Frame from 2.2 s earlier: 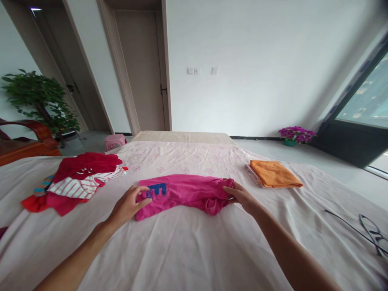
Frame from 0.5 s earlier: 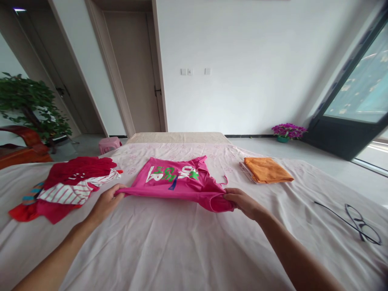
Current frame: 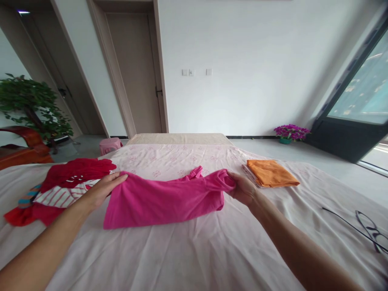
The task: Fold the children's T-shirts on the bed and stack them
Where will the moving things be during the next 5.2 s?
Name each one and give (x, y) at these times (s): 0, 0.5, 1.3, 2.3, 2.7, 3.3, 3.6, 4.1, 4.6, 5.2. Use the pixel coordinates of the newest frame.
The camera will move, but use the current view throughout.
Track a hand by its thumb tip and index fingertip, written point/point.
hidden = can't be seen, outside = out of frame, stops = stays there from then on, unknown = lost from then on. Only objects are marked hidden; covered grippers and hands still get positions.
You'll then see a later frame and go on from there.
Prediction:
pink printed children's T-shirt: (169, 199) (178, 133) hidden (180, 197) stops
left hand: (128, 175)/(128, 175) (120, 132)/(121, 129) unknown
right hand: (226, 171)/(226, 173) (245, 130)/(244, 131) (247, 221)/(244, 222) (216, 163)/(215, 162) (186, 191)/(187, 179) (229, 201)/(225, 197) (225, 240)/(228, 237) (236, 238)/(232, 242) (233, 198)/(233, 190) (249, 238)/(233, 236)

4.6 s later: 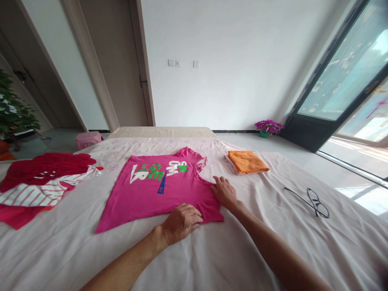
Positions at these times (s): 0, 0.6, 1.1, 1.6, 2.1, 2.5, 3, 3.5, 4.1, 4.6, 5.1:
pink printed children's T-shirt: (162, 185) (162, 185) (161, 194) (162, 182) (160, 180) (164, 190) stops
left hand: (201, 228)/(203, 223) (107, 224)/(124, 217) (96, 228)/(103, 224) (119, 185)/(119, 186) (118, 206)/(127, 201) (114, 221)/(124, 220) (142, 208)/(150, 197) (141, 211)/(148, 195) (138, 215)/(144, 196) (139, 213)/(145, 196) (191, 199)/(195, 188)
right hand: (214, 184)/(214, 178) (224, 216)/(211, 216) (222, 210)/(222, 217) (200, 162)/(197, 164) (206, 191)/(199, 191) (220, 204)/(212, 205) (192, 193)/(186, 183) (209, 181)/(209, 174) (217, 188)/(218, 187) (199, 190)/(194, 186) (199, 187)/(197, 178)

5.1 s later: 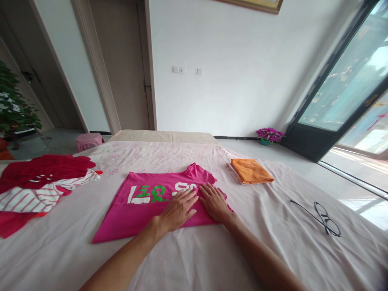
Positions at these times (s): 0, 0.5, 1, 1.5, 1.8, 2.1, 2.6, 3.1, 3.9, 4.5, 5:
pink printed children's T-shirt: (165, 200) (170, 201) (166, 202) (168, 207) (167, 208) (166, 209) (166, 209) (166, 210) (166, 195) stops
left hand: (193, 210)/(198, 198) (155, 185)/(161, 180) (128, 179)/(136, 173) (120, 202)/(125, 197) (113, 202)/(118, 199) (109, 213)/(121, 207) (108, 215)/(116, 215) (122, 197)/(113, 197) (131, 190)/(131, 188) (127, 202)/(136, 197) (136, 200)/(142, 192)
right hand: (202, 197)/(200, 187) (205, 176)/(201, 171) (203, 170)/(201, 170) (217, 199)/(205, 193) (218, 197)/(208, 194) (218, 204)/(205, 199) (223, 210)/(212, 209) (211, 190)/(214, 186) (198, 191)/(198, 190) (210, 193)/(201, 192) (211, 172)/(209, 170)

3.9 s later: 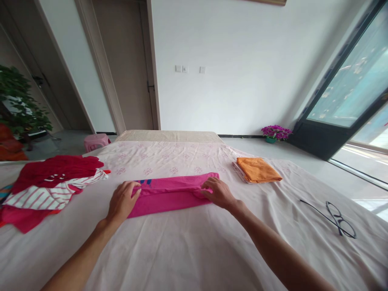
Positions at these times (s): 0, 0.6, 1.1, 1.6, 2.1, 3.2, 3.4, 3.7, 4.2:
pink printed children's T-shirt: (172, 194) (172, 195) (173, 195) (172, 193) (172, 193) (172, 193) (173, 193) (177, 191) (191, 191)
left hand: (139, 190)/(138, 187) (134, 201)/(143, 196) (143, 199)/(149, 191) (143, 198)/(148, 191) (152, 186)/(156, 185) (134, 194)/(126, 195) (135, 191)/(132, 193) (151, 181)/(149, 181) (182, 181)/(180, 182)
right hand: (204, 190)/(204, 189) (216, 193)/(207, 191) (217, 172)/(215, 169) (203, 182)/(201, 183) (194, 178)/(191, 178) (192, 190)/(193, 178) stops

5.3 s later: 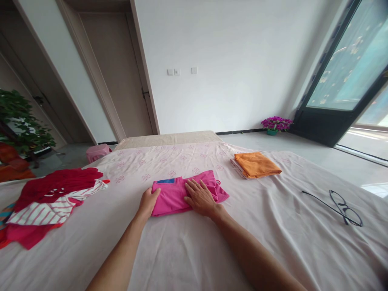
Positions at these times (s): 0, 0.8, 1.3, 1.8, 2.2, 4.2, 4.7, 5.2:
pink printed children's T-shirt: (185, 195) (167, 199) (183, 199) (190, 192) (189, 193) hidden hidden (212, 184)
left hand: (158, 188)/(157, 191) (146, 191)/(145, 185) (178, 181)/(178, 176) (193, 193)/(189, 182) (196, 197)/(192, 185) (181, 211)/(181, 198) (180, 211)/(182, 198) (176, 209)/(178, 198)
right hand: (184, 198)/(183, 184) (162, 211)/(162, 199) unknown

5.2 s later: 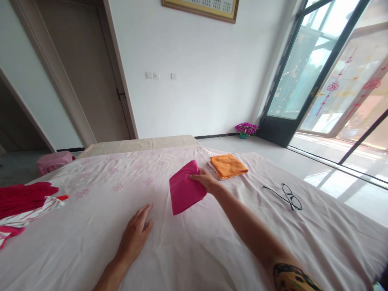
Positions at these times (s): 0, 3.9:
pink printed children's T-shirt: (186, 188) (222, 159)
right hand: (190, 177)/(190, 174) (220, 161)/(224, 162)

